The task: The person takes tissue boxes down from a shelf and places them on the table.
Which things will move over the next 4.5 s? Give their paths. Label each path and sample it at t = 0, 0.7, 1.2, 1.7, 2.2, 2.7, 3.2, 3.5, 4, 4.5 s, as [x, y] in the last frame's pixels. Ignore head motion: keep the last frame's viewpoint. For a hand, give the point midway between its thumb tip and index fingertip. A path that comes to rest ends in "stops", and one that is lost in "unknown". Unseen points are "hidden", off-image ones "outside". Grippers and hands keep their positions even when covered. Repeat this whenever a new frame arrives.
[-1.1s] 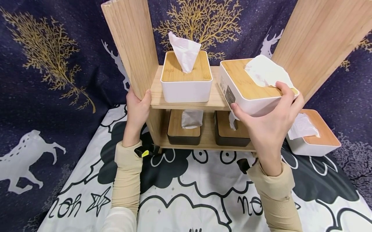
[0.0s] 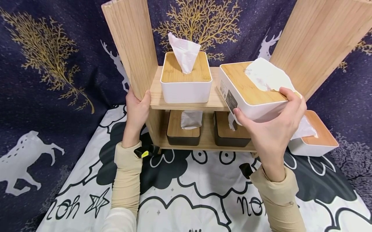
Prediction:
white tissue box with bamboo lid: [257, 89] [258, 91] [260, 93] [261, 95] [261, 97] [262, 97] [264, 100] [265, 102] [266, 105] [269, 108]
right hand: [256, 98] [258, 101] [261, 104] [264, 106] [264, 107] [263, 108] [267, 111] [270, 112] [272, 117] [276, 122]

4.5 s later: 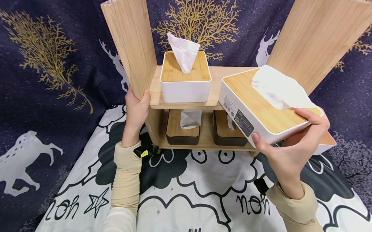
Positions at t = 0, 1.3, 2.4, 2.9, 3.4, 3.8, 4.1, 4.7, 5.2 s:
white tissue box with bamboo lid: [268, 106] [296, 127] hidden hidden [341, 122] [324, 126] [317, 129] [303, 136] [298, 138]
right hand: [276, 120] [312, 151] unknown

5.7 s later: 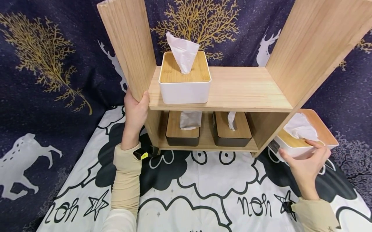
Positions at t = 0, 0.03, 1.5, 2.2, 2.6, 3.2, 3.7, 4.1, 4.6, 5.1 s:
white tissue box with bamboo lid: [295, 140] [294, 140] [283, 138] [280, 143] [277, 144] stops
right hand: [295, 145] [295, 145] [280, 141] [275, 153] [274, 151] [276, 147] [280, 147] [265, 151] [239, 134] [210, 100]

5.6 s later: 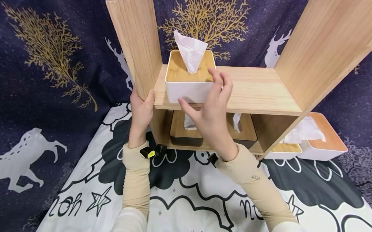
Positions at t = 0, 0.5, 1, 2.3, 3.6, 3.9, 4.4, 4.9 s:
white tissue box with bamboo lid: [191, 77] [192, 77] [192, 77] [192, 77] [196, 82] [197, 84] stops
right hand: [194, 84] [184, 86] [183, 83] [181, 85] [185, 93] [187, 95] [187, 97] [185, 98]

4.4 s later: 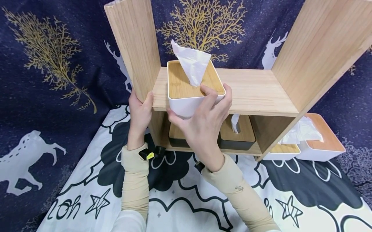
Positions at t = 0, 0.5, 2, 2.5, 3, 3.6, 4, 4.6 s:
white tissue box with bamboo lid: [195, 88] [196, 88] [199, 95] [201, 97] [203, 100] [215, 105] [231, 113] [255, 130]
right hand: [185, 99] [183, 100] [192, 106] [197, 108] [201, 111] [217, 120] [233, 135] [259, 159]

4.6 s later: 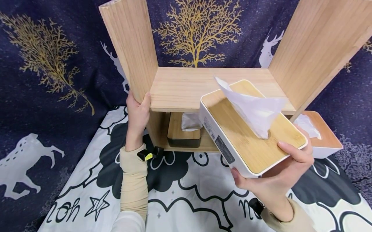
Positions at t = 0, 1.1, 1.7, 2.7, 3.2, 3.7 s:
white tissue box with bamboo lid: [252, 128] [296, 138] [319, 154] [329, 174] [321, 181] [316, 183]
right hand: [257, 157] [304, 173] [328, 183] [339, 197] [332, 200] [327, 188]

